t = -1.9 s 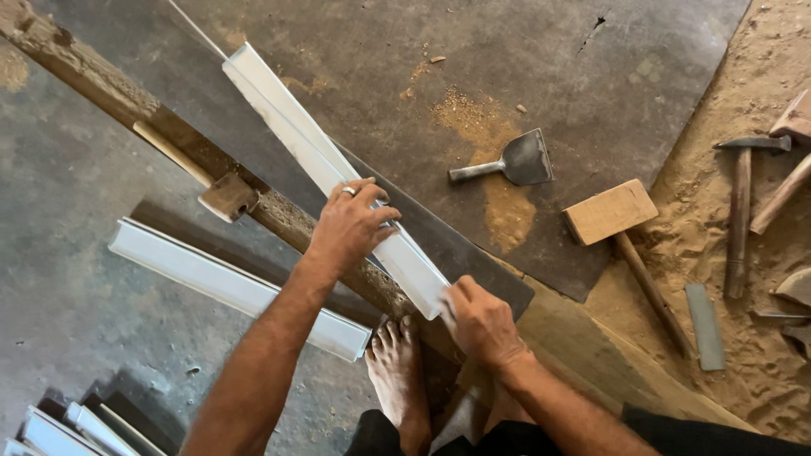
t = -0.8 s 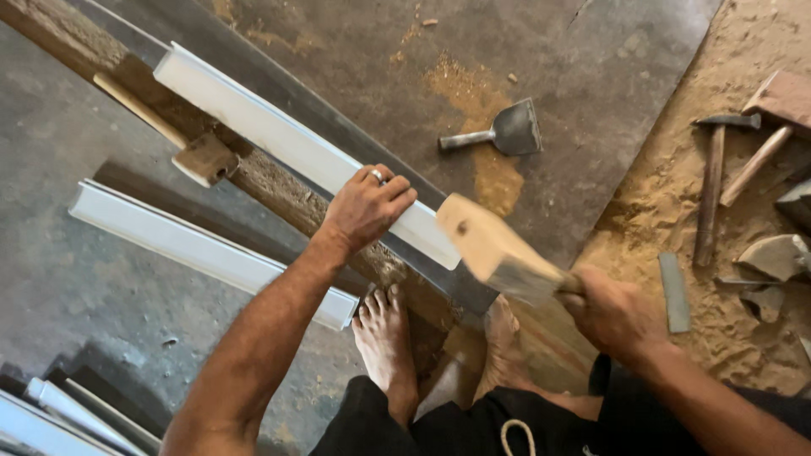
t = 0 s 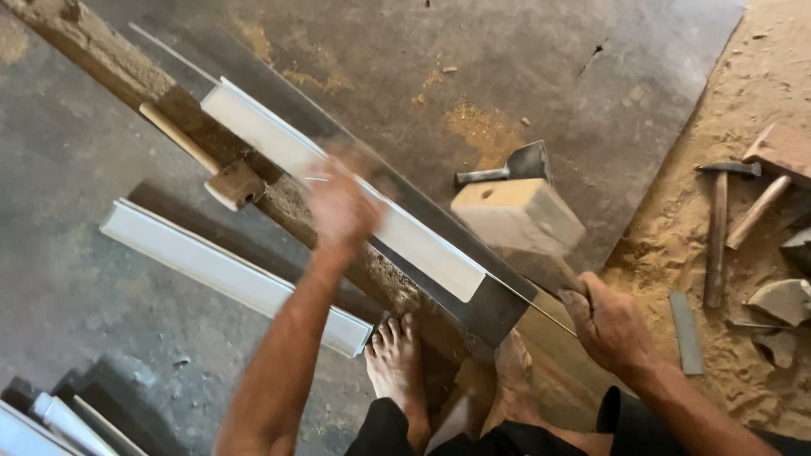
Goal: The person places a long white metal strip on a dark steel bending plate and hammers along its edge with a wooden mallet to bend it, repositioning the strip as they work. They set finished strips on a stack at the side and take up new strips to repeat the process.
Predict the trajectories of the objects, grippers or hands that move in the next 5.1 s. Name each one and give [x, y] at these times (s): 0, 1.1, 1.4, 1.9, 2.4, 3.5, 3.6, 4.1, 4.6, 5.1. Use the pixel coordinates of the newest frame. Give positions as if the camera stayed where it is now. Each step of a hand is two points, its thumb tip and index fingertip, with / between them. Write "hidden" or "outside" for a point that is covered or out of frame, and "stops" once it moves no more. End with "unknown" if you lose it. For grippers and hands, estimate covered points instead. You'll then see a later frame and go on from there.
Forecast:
white metal strip: [342, 190] [372, 211] [370, 215] [374, 215] [394, 228] [430, 268] [417, 265] [396, 279] [383, 277] [394, 253]
large wooden mallet: [532, 241] [517, 235] [495, 252] [435, 190] [531, 173] [411, 185] [415, 182] [314, 168] [272, 164] [353, 175]
long thin flat steel bar: [355, 181] [379, 197] [375, 198] [379, 198] [398, 211] [426, 243] [416, 243] [386, 252] [385, 259] [397, 233]
left hand: [390, 175]/[371, 151] [355, 170]/[318, 156] [354, 171]/[317, 162] [309, 144]/[278, 146] [306, 141]/[269, 140] [283, 175]/[274, 151] [275, 174]/[264, 148] [250, 187]/[236, 159] [244, 190]/[218, 165] [256, 167]/[229, 147]
right hand: [568, 294]/[578, 295] [535, 283]/[550, 279] [530, 283]/[547, 281] [490, 248]/[504, 246] [510, 225]/[510, 229] [462, 242]/[479, 244] [444, 235]/[460, 238] [373, 230]/[391, 235] [332, 210]/[357, 215] [403, 215]/[413, 216]

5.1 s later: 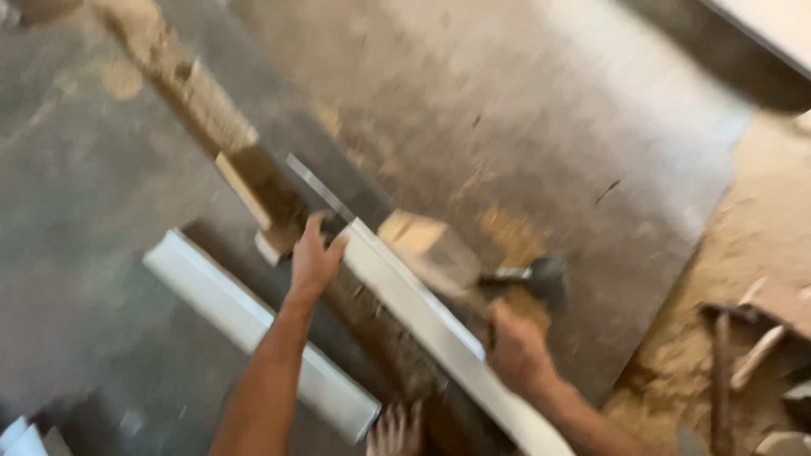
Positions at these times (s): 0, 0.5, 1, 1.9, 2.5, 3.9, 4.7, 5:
white metal strip: [450, 342] [431, 317] [417, 306] [393, 285] [419, 298] [438, 277] [441, 291] [445, 289]
large wooden mallet: [441, 266] [476, 292] [484, 312] [568, 418] [639, 363] stops
wide steel chisel: [532, 276] [532, 276] [532, 276] [532, 276] [532, 276] [387, 226] [385, 234] [401, 251]
long thin flat steel bar: [456, 323] [439, 303] [422, 287] [404, 274] [425, 290] [438, 273] [440, 287] [445, 285]
left hand: [344, 235]/[326, 213] [386, 271]/[360, 273] [346, 228]/[326, 224] [345, 220]/[329, 220] [333, 180]/[323, 157] [352, 179]/[364, 189] [348, 184]/[358, 201] [347, 182]/[359, 194]
right hand: [482, 314]/[490, 316] [514, 339]/[526, 338] [534, 371]/[548, 371] outside [546, 301]/[551, 274] [387, 141]/[392, 161] [387, 156]/[395, 172] [392, 172]/[397, 187]

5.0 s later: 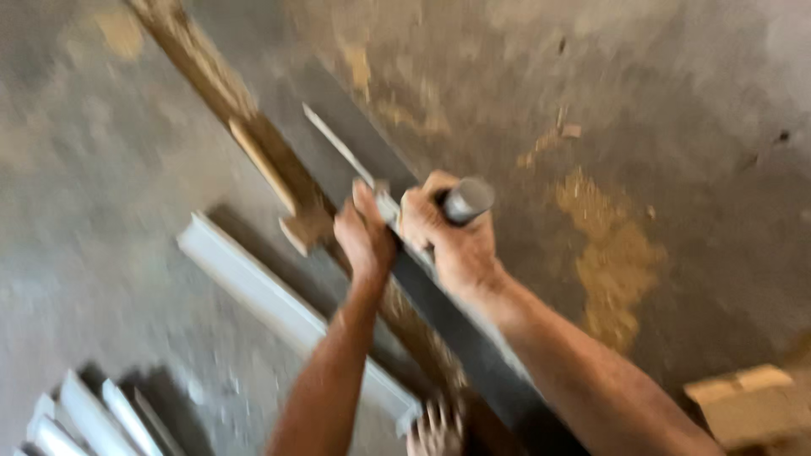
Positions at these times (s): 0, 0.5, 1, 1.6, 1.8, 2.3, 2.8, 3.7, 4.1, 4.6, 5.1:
white metal strip: [488, 323] [483, 323] [469, 309] [456, 294] [455, 290] [449, 281] [422, 252] [400, 230] [400, 238] [398, 254] [408, 270]
wide steel chisel: [450, 218] [492, 261] [502, 278] [511, 298] [528, 322] [527, 318] [560, 323] [558, 348] [555, 334] [613, 295] [613, 295]
long thin flat steel bar: [488, 317] [483, 314] [472, 302] [460, 287] [459, 287] [453, 277] [427, 248] [406, 227] [406, 231] [407, 238] [440, 259]
left hand: [360, 183]/[381, 189] [363, 189]/[381, 192] [405, 232]/[385, 221] [386, 211]/[361, 200] [381, 200]/[358, 185] [422, 241]/[378, 216] [387, 213]/[350, 187] [363, 184]/[324, 164] [360, 192]/[310, 169] [407, 240]/[367, 186] [350, 237]/[299, 192]
right hand: [406, 196]/[415, 214] [454, 249]/[467, 269] [465, 266]/[479, 284] [496, 289]/[505, 313] [516, 310]/[528, 335] [523, 303]/[538, 325] [526, 313]/[542, 336] [548, 339]/[567, 361] [542, 335]/[550, 351] [521, 323]/[534, 305] [547, 311]/[559, 310]

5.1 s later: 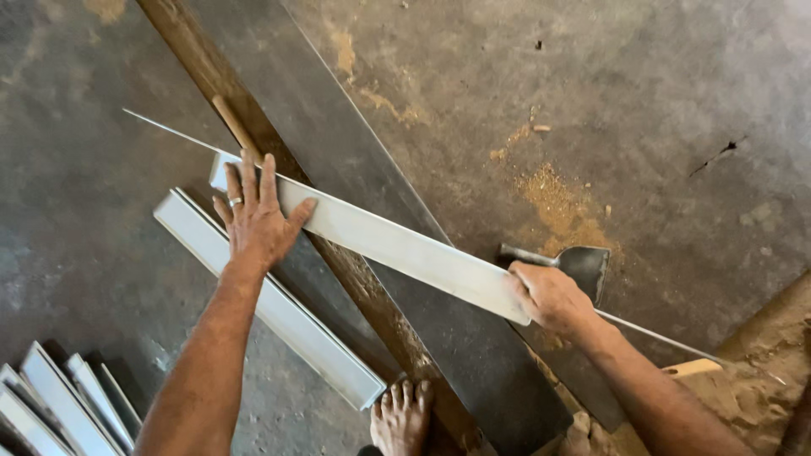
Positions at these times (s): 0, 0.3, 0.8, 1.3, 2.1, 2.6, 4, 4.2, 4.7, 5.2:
white metal strip: [374, 238] [396, 226] [449, 246] [462, 267] [461, 263] [456, 259] [457, 260] [459, 259] [468, 273] [475, 280]
large wooden mallet: [691, 374] [691, 374] [691, 374] [677, 395] [660, 417] [608, 396] [544, 268] [529, 264] [510, 265] [539, 154]
long thin flat steel bar: [405, 229] [403, 226] [460, 259] [474, 282] [472, 278] [468, 273] [466, 272] [466, 271] [476, 286] [481, 289]
left hand: [319, 202]/[271, 156] [412, 255]/[414, 231] [482, 294]/[474, 274] [478, 274]/[466, 270] [474, 266]/[464, 262] [474, 266]/[464, 261] [455, 253]/[470, 226] [487, 311]/[483, 300] [535, 381]/[522, 351] [543, 377]/[519, 353]
right hand: [504, 285]/[515, 286] [542, 355]/[545, 337] [528, 369]/[526, 351] outside/[712, 452] outside outside [566, 349]/[578, 353] [544, 336]/[559, 341] [564, 345]/[574, 344] [538, 291]/[546, 294]

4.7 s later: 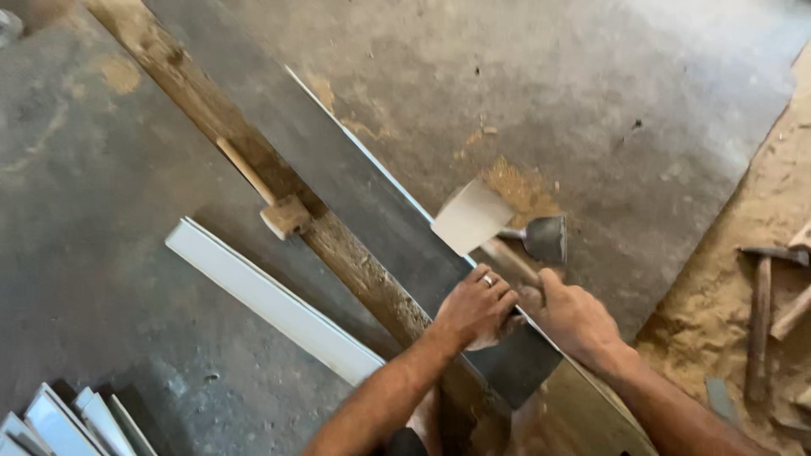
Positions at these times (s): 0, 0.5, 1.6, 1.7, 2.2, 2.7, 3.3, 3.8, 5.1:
white metal strip: [450, 241] [456, 248] [439, 228] [440, 231] [437, 231] [437, 221] [448, 224] [431, 257] [418, 251]
large wooden mallet: [485, 237] [484, 132] [406, 137] [413, 91] [380, 129] [386, 18] [582, 226] [599, 276] [477, 258]
long thin flat steel bar: [459, 251] [463, 254] [447, 233] [448, 236] [446, 235] [445, 226] [457, 224] [444, 245] [427, 237]
left hand: [522, 321]/[507, 300] [527, 316]/[505, 304] [465, 245]/[435, 250] [469, 239]/[442, 238] [472, 243]/[445, 245] [472, 241]/[443, 245] [481, 251]/[454, 215] [462, 271]/[456, 215] [401, 246]/[352, 185]
right hand: [538, 279]/[546, 279] [503, 225]/[511, 231] [454, 203]/[466, 211] [448, 177]/[461, 182] [425, 179]/[443, 189] [409, 112]/[416, 121] [570, 296]/[607, 281] [579, 309]/[601, 311] [518, 307]/[528, 304]

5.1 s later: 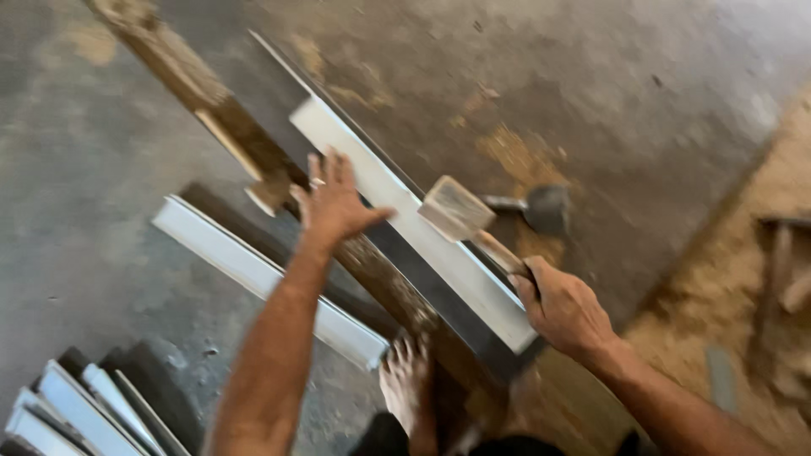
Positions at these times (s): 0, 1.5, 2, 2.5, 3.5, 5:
white metal strip: [412, 222] outside outside outside hidden hidden
large wooden mallet: [471, 228] hidden [626, 283] [626, 283] [626, 283] [521, 307]
long thin flat steel bar: [422, 206] [158, 370] [340, 169] [494, 85] [382, 197] [379, 190]
white metal strip: [270, 281] [270, 281] [270, 281] [270, 281] [369, 208] [364, 200]
left hand: [395, 217]/[342, 155] outside outside [217, 326]/[212, 334] [378, 239]/[354, 233] [436, 246]/[446, 239]
right hand: [515, 277]/[526, 274] [301, 358]/[331, 338] [376, 381]/[388, 359] [383, 356]/[390, 338] [488, 291]/[497, 283] [567, 350]/[597, 348]

